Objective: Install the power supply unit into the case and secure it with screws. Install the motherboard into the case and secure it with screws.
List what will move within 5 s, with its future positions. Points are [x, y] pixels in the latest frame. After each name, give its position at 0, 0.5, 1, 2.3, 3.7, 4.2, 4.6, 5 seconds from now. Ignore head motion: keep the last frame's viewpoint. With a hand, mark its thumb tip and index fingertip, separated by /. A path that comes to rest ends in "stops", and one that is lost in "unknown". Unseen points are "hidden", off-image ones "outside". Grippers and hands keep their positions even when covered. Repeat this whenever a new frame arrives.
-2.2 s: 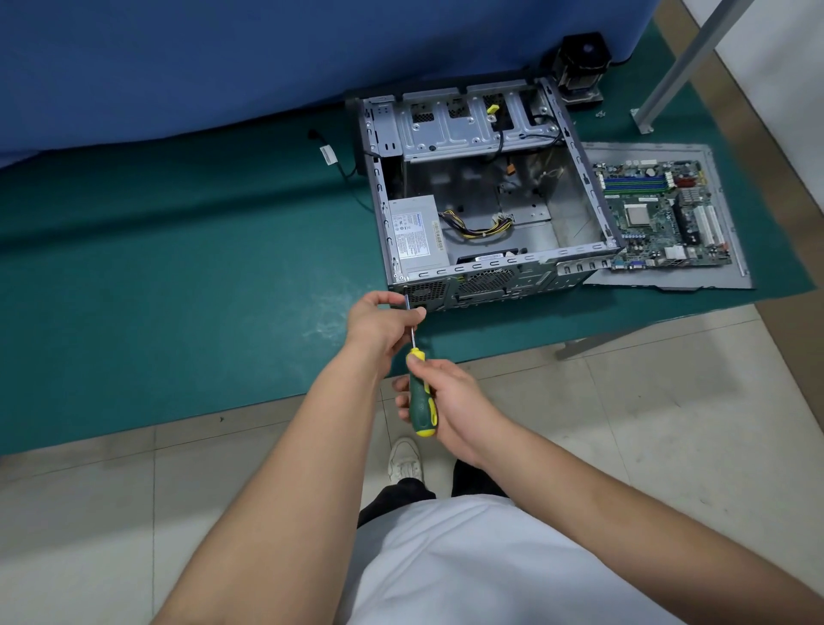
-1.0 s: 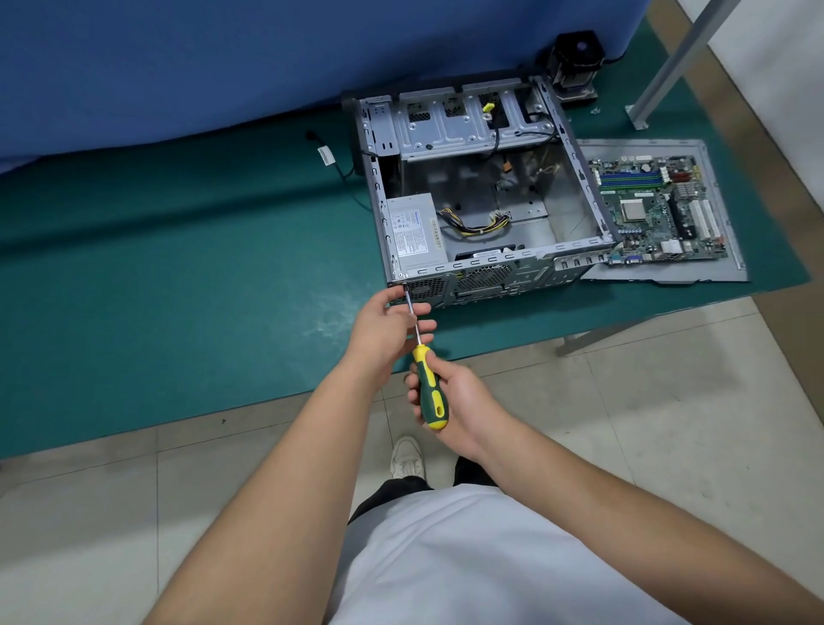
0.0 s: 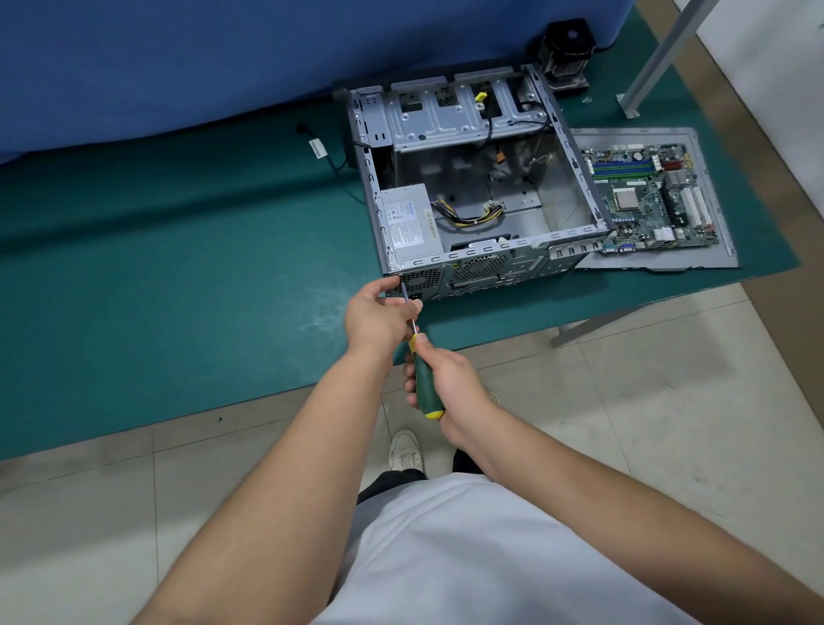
green and yellow screwdriver: [420, 361] [427, 363] [434, 354] [521, 217] [585, 222] hidden hidden hidden
yellow and black power cable bundle: [466, 218] [466, 218] [466, 218] [466, 218] [466, 218] [471, 217] [473, 229] [436, 172]
left hand: [419, 305]/[399, 284] [411, 315]/[399, 285] [390, 280]/[395, 266] [441, 227]/[433, 211] [439, 204]/[434, 203] [445, 213]/[452, 198] [450, 218]/[449, 209] [436, 186]/[429, 185]
right hand: [415, 336]/[409, 360] [416, 332]/[412, 357] [435, 324]/[413, 357] [517, 219]/[523, 225] [602, 228]/[597, 231] [589, 154]/[583, 172] [564, 173]/[574, 170] [562, 176]/[575, 172]

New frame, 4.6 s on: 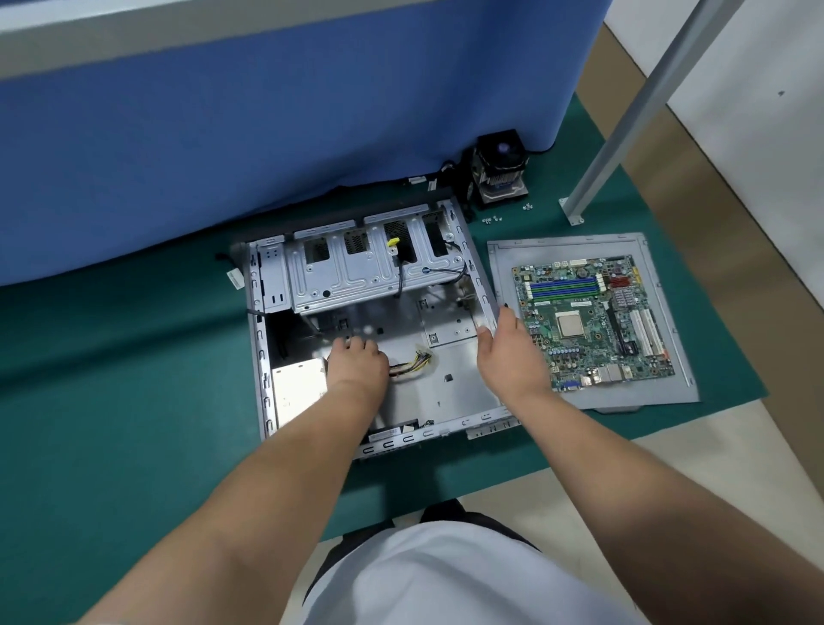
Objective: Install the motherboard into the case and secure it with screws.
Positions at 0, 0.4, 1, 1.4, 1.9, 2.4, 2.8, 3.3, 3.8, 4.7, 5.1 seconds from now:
open metal computer case: [384, 330] [384, 330] [384, 330] [384, 330] [384, 330] [384, 330] [384, 330] [384, 330] [383, 334] [340, 341] [337, 342]
yellow and black power cable bundle: [402, 369] [351, 319] [311, 331] [307, 329] [297, 314] [264, 305] [272, 300] [281, 291] [307, 280] [262, 389] [303, 419]
left hand: [366, 373]/[370, 354] [342, 348]/[339, 342] [295, 306]/[293, 311] [273, 310]/[285, 290] [299, 309]/[293, 304] [298, 320]/[281, 310] [289, 314]/[285, 303] [295, 315]/[293, 296] [290, 306]/[303, 250] [257, 362]/[250, 286] [289, 397]/[313, 326]
right hand: [485, 328]/[499, 318] [484, 331]/[501, 320] [485, 334]/[502, 325] [480, 340]/[502, 306] [343, 328]/[338, 312] [284, 281]/[275, 282] [312, 278]/[305, 278] [414, 331]/[405, 325] [394, 459]/[384, 423] [441, 389]/[406, 390] [456, 331]/[427, 346]

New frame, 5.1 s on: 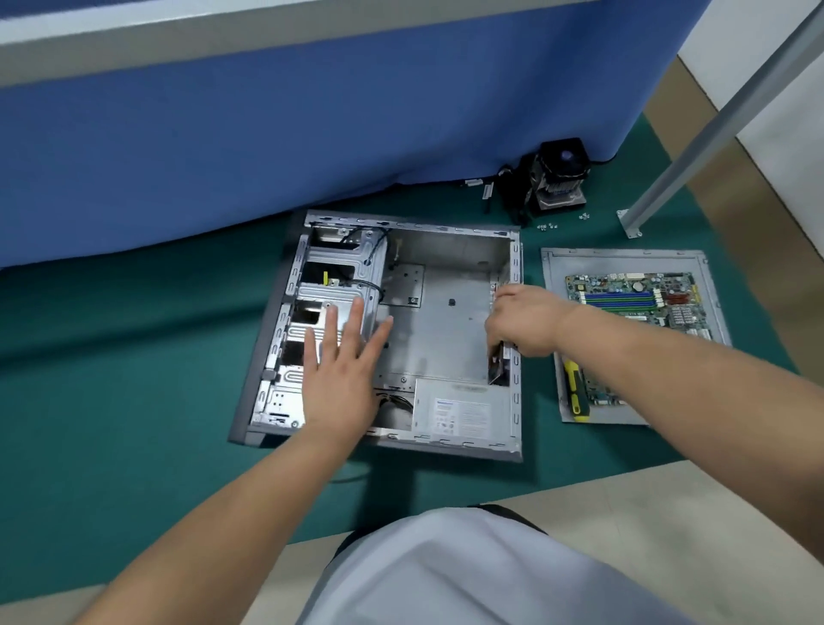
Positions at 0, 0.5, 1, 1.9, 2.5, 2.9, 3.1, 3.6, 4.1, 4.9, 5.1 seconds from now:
open metal computer case: [393, 335] [394, 336] [395, 334] [405, 370] [400, 378] [390, 353] stops
yellow and black power cable bundle: [393, 403] [388, 400] [386, 428] stops
black port cable with white tag: [478, 182] [478, 182] [478, 182] [478, 182] [478, 182] [478, 182] [478, 182] [478, 182] [478, 182] [513, 164] [511, 178]
left hand: [348, 384]/[378, 317] [367, 379]/[354, 326] [398, 380]/[366, 377] [413, 394]/[383, 394] [410, 389]/[381, 393] [450, 237]/[446, 239] [448, 229]/[435, 247] [442, 230]/[430, 249] [448, 216]/[430, 244] [450, 217]/[431, 238] [458, 225]/[442, 211]
right hand: [516, 334]/[483, 346] [518, 339]/[477, 339] [490, 354]/[495, 302] [510, 357]/[498, 327] [499, 366]/[493, 337] [551, 272]/[548, 263] [558, 257]/[558, 254] [563, 248]/[561, 243] [536, 244]/[536, 227] [545, 199]/[540, 193] [540, 216]/[548, 203]

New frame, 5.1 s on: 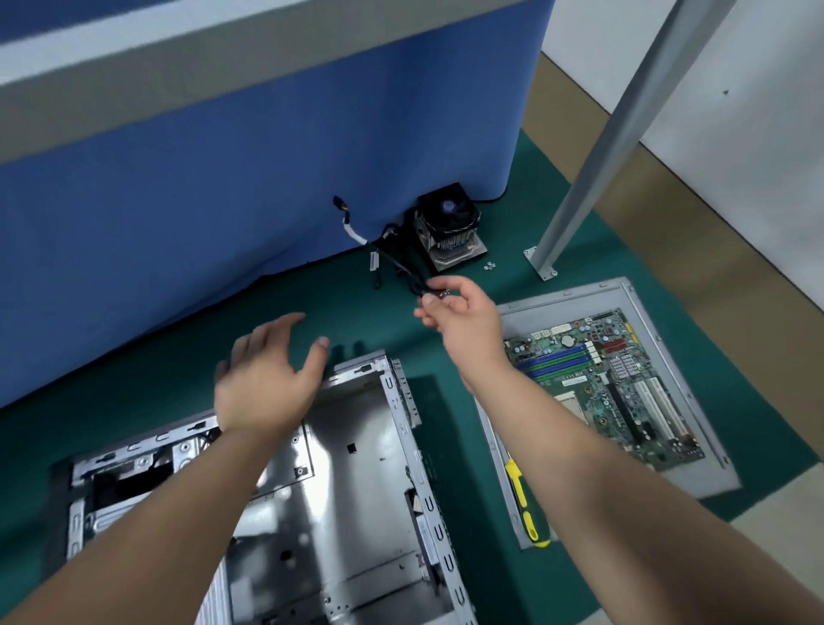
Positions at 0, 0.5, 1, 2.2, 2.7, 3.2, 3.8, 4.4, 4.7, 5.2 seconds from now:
black port cable with white tag: [382, 255] [406, 431] [371, 515] [371, 534] hidden hidden hidden hidden hidden hidden
left hand: [319, 342]/[300, 322] [364, 465]/[376, 438] [356, 541]/[355, 528] [387, 544]/[391, 544] [391, 551]/[391, 553] [386, 560]/[370, 573] [383, 563]/[371, 578] [383, 562]/[363, 582] [382, 565]/[363, 582] [383, 565]/[371, 580]
right hand: [425, 300]/[428, 284] [409, 456]/[406, 434] [409, 575]/[428, 490] [443, 491]/[429, 509] [450, 500]/[431, 510] [463, 500]/[447, 505] [457, 506]/[446, 507] [443, 507]/[430, 506] [446, 505]/[435, 506] [443, 479]/[434, 477]

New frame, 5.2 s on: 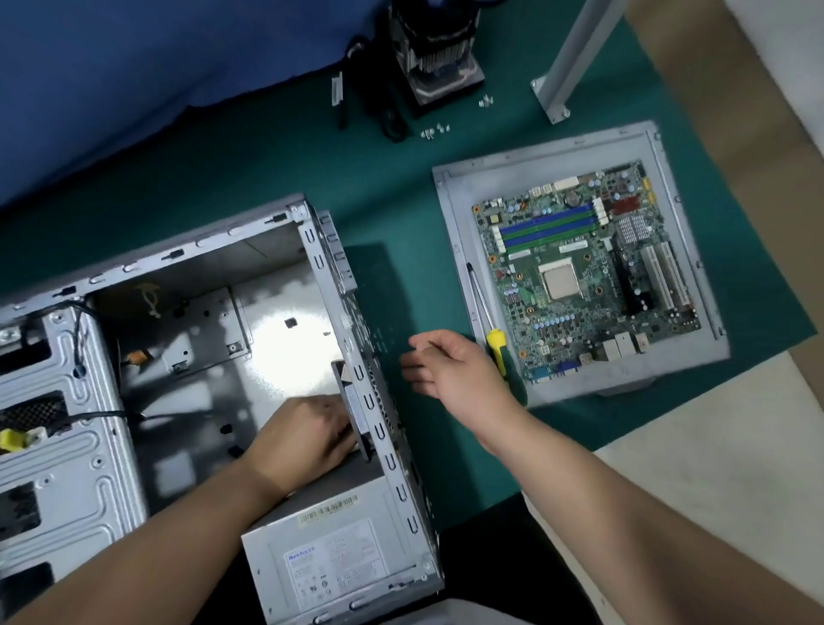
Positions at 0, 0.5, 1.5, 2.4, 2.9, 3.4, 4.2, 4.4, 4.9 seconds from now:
small silver screw: hidden hidden hidden [422, 353] [405, 392] [394, 395] stops
left hand: [350, 429]/[339, 443] [355, 425]/[347, 439] [351, 431]/[340, 443] [357, 423]/[347, 435] [353, 422]/[343, 440] [359, 421]/[366, 416] [364, 424]/[378, 423] stops
right hand: [418, 348]/[407, 345] [437, 163]/[434, 153] [438, 134]/[434, 138] [421, 344]/[415, 338] [404, 395]/[401, 385] [391, 397]/[390, 389] stops

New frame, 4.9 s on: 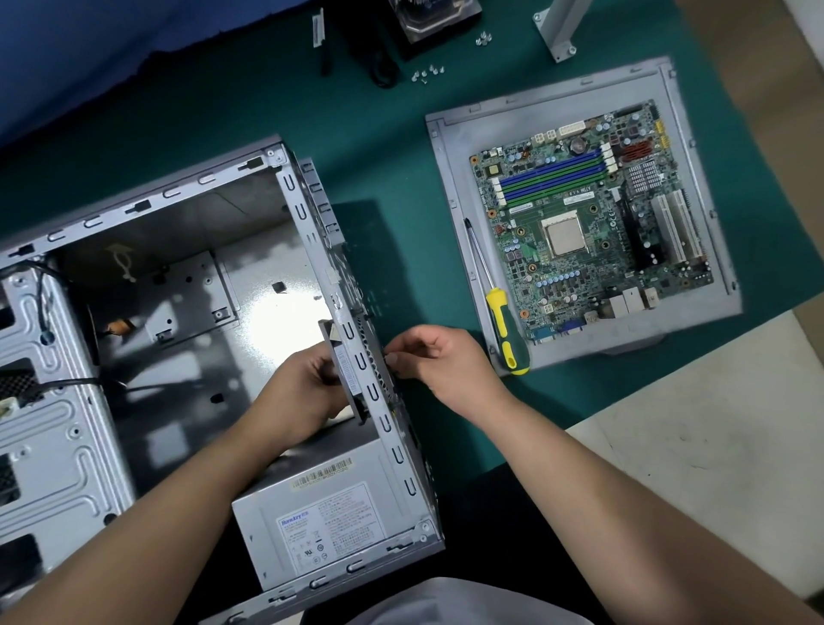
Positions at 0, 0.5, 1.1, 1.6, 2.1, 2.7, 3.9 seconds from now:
green and yellow screwdriver: [498, 303] [498, 303] [498, 303] [498, 303] [490, 308] [437, 307] [481, 318]
right hand: [386, 361]/[384, 352] [385, 357]/[382, 352] [386, 354]/[384, 357] [471, 321]/[474, 299] [499, 316]/[476, 292] [444, 341]/[443, 290] [518, 292]/[540, 265]

